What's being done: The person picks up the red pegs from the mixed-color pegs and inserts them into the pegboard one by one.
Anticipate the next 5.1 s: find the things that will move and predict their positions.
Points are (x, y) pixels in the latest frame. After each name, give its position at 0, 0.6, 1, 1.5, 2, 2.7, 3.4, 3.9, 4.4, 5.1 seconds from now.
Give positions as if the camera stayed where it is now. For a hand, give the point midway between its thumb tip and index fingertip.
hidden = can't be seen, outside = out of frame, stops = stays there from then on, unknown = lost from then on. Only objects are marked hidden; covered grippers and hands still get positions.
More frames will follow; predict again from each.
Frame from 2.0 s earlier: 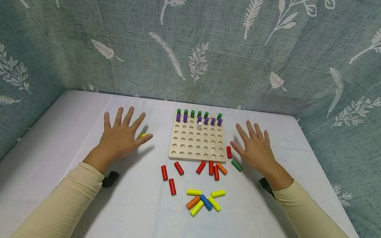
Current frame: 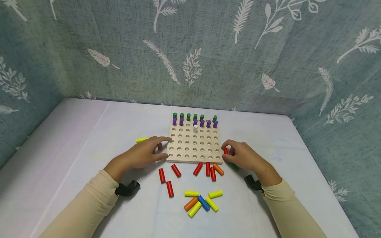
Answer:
red peg: (226, 151) (230, 152) (230, 152) (225, 148) (222, 150) (220, 154) stops

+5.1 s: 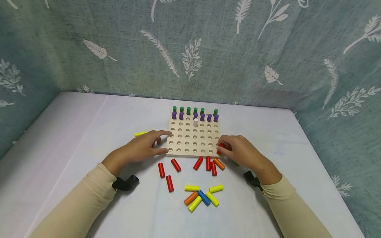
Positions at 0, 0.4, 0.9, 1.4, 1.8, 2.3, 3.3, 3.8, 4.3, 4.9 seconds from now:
right hand: (211, 149) (211, 151) (210, 148) (212, 145) (210, 148) (207, 155) (205, 164) (204, 167) (201, 169) (200, 172)

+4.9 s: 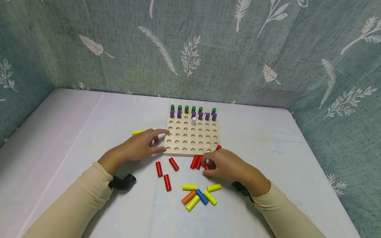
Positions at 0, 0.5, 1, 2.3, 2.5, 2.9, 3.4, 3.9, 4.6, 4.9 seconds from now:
red peg: (207, 167) (207, 166) (207, 159) (210, 146) stops
right hand: (198, 171) (199, 168) (198, 162) (202, 144) (202, 144) (203, 144) (204, 144) (204, 146) (203, 149) (202, 149)

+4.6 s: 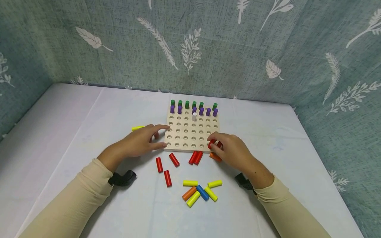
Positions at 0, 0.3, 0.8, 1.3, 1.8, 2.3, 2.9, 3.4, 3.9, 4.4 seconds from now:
right hand: (203, 145) (203, 146) (202, 141) (197, 148) (193, 156) (191, 158) (192, 155) (192, 158) (193, 164) (192, 162)

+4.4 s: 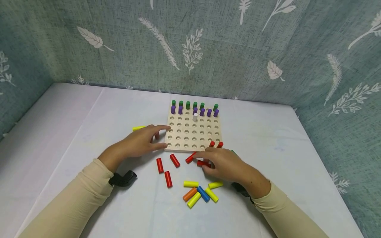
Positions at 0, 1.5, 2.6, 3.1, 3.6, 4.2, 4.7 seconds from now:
red peg: (203, 164) (204, 150) (207, 146) stops
right hand: (193, 163) (196, 151) (198, 148) stops

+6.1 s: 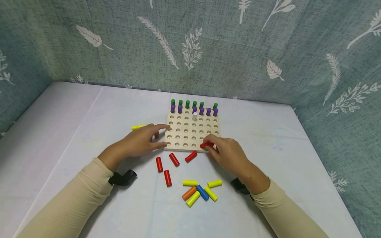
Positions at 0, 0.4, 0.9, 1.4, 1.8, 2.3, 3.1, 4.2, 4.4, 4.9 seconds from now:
red peg: (191, 157) (191, 157) (191, 157) (191, 157) (191, 157) (190, 158) (193, 161) (192, 154) (192, 152) (194, 145)
right hand: (199, 146) (198, 146) (195, 143) (186, 144) (183, 152) (182, 159) (183, 164) (181, 156) (181, 153) (185, 146)

